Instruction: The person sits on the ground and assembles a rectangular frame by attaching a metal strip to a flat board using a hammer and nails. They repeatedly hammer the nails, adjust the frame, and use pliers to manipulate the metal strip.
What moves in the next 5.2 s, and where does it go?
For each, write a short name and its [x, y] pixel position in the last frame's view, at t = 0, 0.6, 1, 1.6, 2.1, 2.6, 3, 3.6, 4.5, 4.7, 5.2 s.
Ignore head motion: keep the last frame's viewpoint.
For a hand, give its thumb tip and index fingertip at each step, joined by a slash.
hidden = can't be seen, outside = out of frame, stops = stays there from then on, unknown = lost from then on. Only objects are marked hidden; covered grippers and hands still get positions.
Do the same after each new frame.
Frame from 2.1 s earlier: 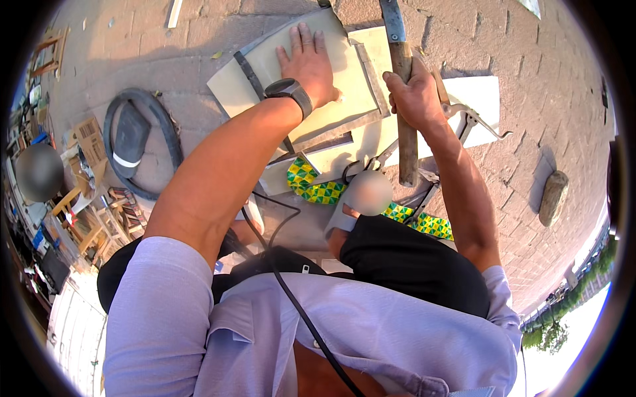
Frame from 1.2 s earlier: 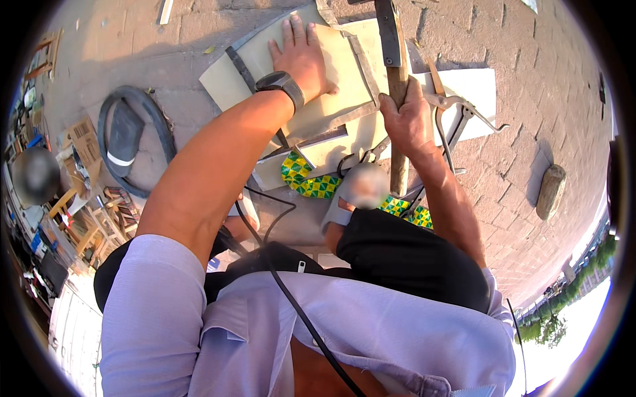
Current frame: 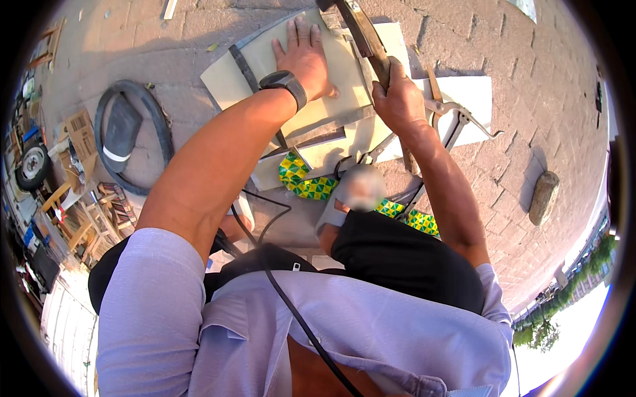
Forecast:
claw hammer with wooden handle: [381, 66] [409, 126] [395, 148] [400, 155] [402, 133] [391, 136] [395, 121] [377, 118] [389, 103] [383, 103] [378, 103]
board edged with metal strips: [303, 79] [308, 80] [293, 87] [305, 103] [308, 95] [303, 99] [301, 100] [299, 101] stops
left hand: [332, 87]/[313, 24] [301, 51]/[279, 7] [288, 46]/[277, 22] [321, 104]/[326, 50] [324, 109]/[326, 48] [320, 109]/[320, 48] unknown
right hand: [379, 84]/[389, 62] [396, 142]/[401, 141] [385, 169]/[388, 166] [388, 176]/[387, 169] [398, 128]/[386, 135] [390, 136]/[381, 148] [391, 126]/[381, 137] [369, 121]/[366, 134] [379, 102]/[379, 116] [370, 105]/[376, 118] [364, 113]/[376, 118]

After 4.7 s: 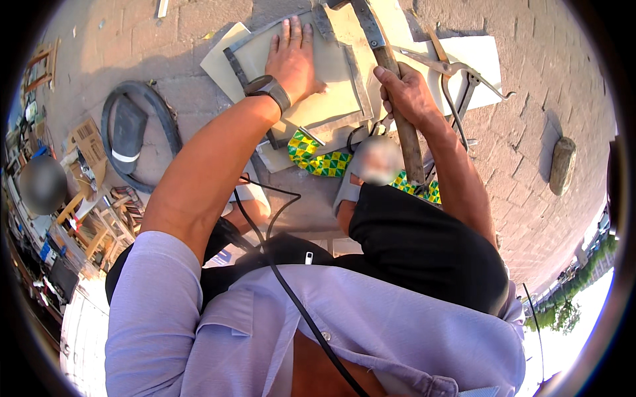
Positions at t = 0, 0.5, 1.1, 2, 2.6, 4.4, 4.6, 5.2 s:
claw hammer with wooden handle: [389, 67] [383, 69] [383, 80] [378, 97] [379, 59] [446, 117] [489, 140] [484, 145]
left hand: [322, 86]/[308, 24] [321, 85]/[306, 23] [325, 83]/[307, 23] [326, 85]/[302, 33] [324, 89]/[300, 37] [314, 72]/[295, 30] [281, 40]/[264, 15] [278, 51]/[259, 40]
right hand: [376, 70]/[383, 84] [370, 79]/[384, 85] [375, 97]/[393, 94] [374, 115]/[389, 108] [370, 78]/[386, 74] [431, 122]/[433, 125] [478, 139]/[471, 139] [472, 149]/[484, 148]

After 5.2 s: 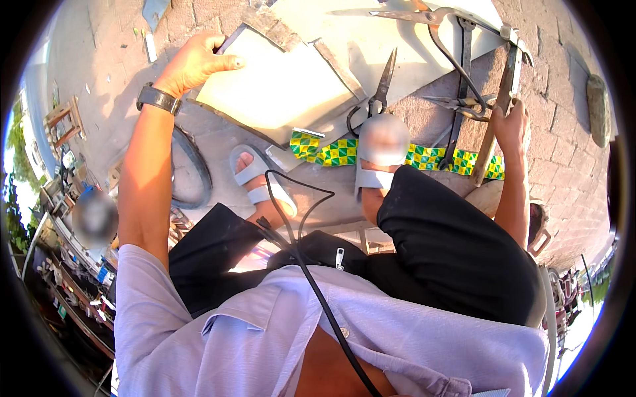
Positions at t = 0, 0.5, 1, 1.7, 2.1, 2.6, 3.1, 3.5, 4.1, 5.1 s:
claw hammer with wooden handle: [504, 97] [505, 111] stops
board edged with metal strips: [276, 83] [262, 123] [289, 140] [285, 130] [294, 117] [326, 115] [266, 151] [264, 161] [319, 148] [291, 147]
large long-handled metal shears: [435, 17] [435, 16] [490, 27] hidden hidden hidden outside [374, 371] [332, 257] [341, 131]
left hand: [243, 63]/[228, 58] [231, 139]/[203, 141] [269, 155]/[257, 137] [277, 146]/[260, 137] [295, 140]/[276, 129] [321, 145]/[309, 131] [242, 153]/[229, 125] [248, 169]/[230, 150] [339, 173]/[309, 142] [299, 169]/[281, 152]
right hand: [494, 105]/[508, 101] [463, 79]/[470, 72] [504, 89]/[501, 93] unknown

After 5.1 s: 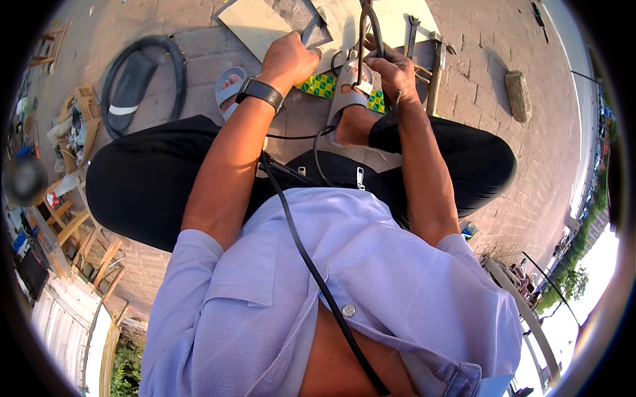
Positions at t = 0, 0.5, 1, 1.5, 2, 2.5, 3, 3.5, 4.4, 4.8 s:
board edged with metal strips: [313, 38] [308, 39] [312, 33] [324, 28] [317, 28] [337, 54] [327, 43] [321, 43] [321, 40] [343, 50]
large long-handled metal shears: [368, 10] [361, 8] outside [385, 33] outside [408, 64] [403, 72] [390, 60] [392, 40] [380, 27]
left hand: [315, 52]/[297, 48] [313, 58]/[296, 50] [318, 51]/[303, 46] [334, 51]/[315, 47] [333, 54]/[314, 49] [350, 31]/[340, 31] [364, 21]/[343, 15] [374, 23]/[336, 9] [374, 25]/[338, 11] [361, 26]/[353, 28]
right hand: [372, 58]/[363, 50] [363, 43]/[356, 39] [383, 46]/[375, 31] [370, 100]/[370, 86] [418, 69]/[418, 58] [402, 107]/[399, 104] [400, 116]/[396, 112] [387, 115]/[375, 92] [397, 87]/[402, 57] [397, 80]/[392, 49]

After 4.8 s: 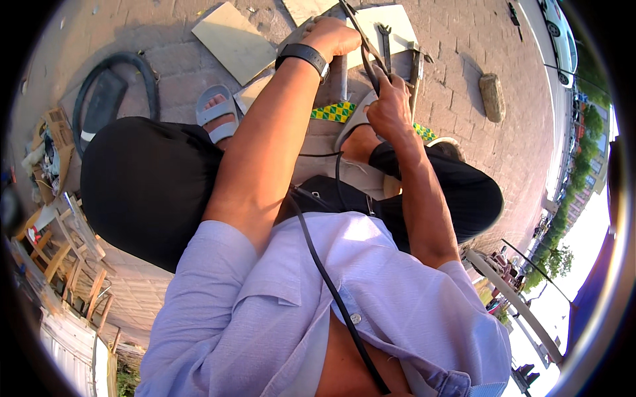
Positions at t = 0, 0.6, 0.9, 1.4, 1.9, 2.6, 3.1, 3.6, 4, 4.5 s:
board edged with metal strips: [324, 66] [326, 64] [326, 64] [325, 69] [314, 59] [312, 72] [303, 70] stops
large long-handled metal shears: [366, 44] [367, 42] [367, 45] [367, 52] [370, 55] [380, 51] [372, 41] stops
left hand: [343, 40]/[334, 42] [346, 44]/[337, 46] [346, 44]/[336, 45] [345, 48]/[322, 35] [348, 50]/[323, 34] [365, 59]/[327, 33] [362, 56]/[321, 30] [358, 52]/[320, 30] [364, 56]/[321, 29] [364, 57]/[324, 30]
right hand: [381, 99]/[377, 67] [380, 95]/[388, 64] [378, 92]/[393, 71] [376, 96]/[389, 84] [377, 97]/[385, 90] [379, 105]/[391, 106] [382, 93]/[373, 79] [380, 93]/[369, 79] [386, 91]/[374, 71] [378, 90]/[381, 69]

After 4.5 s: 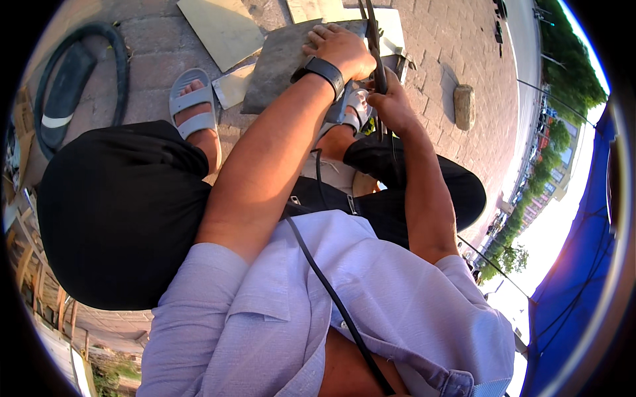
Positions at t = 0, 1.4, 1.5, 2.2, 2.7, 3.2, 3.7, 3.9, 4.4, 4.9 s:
large long-handled metal shears: [374, 42] [373, 56] [372, 59] [376, 57] [379, 65] [375, 67] [376, 81] [399, 67] [430, 51] [392, 55]
left hand: [362, 59]/[323, 25] [359, 65]/[325, 31] [357, 68]/[326, 33] [358, 66]/[325, 32] [359, 70]/[330, 37] [356, 73]/[326, 35] [355, 72]/[327, 38] [345, 64]/[319, 30] [308, 55]/[298, 38] [311, 51]/[294, 38]
right hand: [368, 94]/[373, 73] [367, 103]/[374, 90] [363, 107]/[373, 99] [377, 104]/[385, 101] [389, 112]/[392, 112] [375, 119]/[380, 120] [392, 132]/[384, 124] [403, 126]/[392, 115] [434, 93]/[426, 86] [394, 84]/[395, 80]

